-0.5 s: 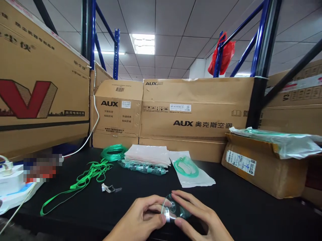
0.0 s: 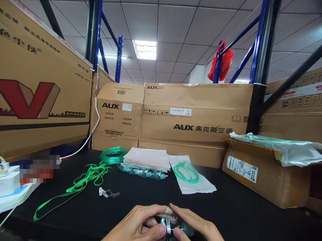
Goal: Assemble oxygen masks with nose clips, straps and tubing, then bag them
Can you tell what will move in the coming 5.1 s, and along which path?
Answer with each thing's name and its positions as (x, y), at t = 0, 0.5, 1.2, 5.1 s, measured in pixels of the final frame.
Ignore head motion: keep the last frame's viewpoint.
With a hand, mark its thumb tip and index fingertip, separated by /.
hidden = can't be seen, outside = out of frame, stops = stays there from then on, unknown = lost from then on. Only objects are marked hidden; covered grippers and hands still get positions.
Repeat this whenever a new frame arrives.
clear green oxygen mask: (176, 223) (182, 223) (179, 206) (238, 205)
metal nose clip: (168, 226) (174, 221) hidden hidden
left hand: (169, 229)/(173, 212) (170, 223)/(169, 217) (144, 207)/(148, 212) (160, 157)/(159, 153)

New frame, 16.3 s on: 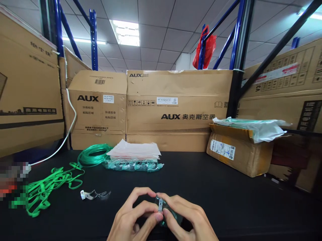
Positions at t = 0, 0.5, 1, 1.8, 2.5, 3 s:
clear green oxygen mask: (167, 211) (169, 212) (168, 203) (162, 165) (160, 166) (153, 168)
metal nose clip: (160, 205) (165, 212) hidden hidden hidden hidden
left hand: (161, 211)/(162, 216) (161, 217)/(163, 220) (152, 209)/(154, 211) (110, 200)/(114, 194) (105, 168)/(109, 159) (98, 169)/(102, 164)

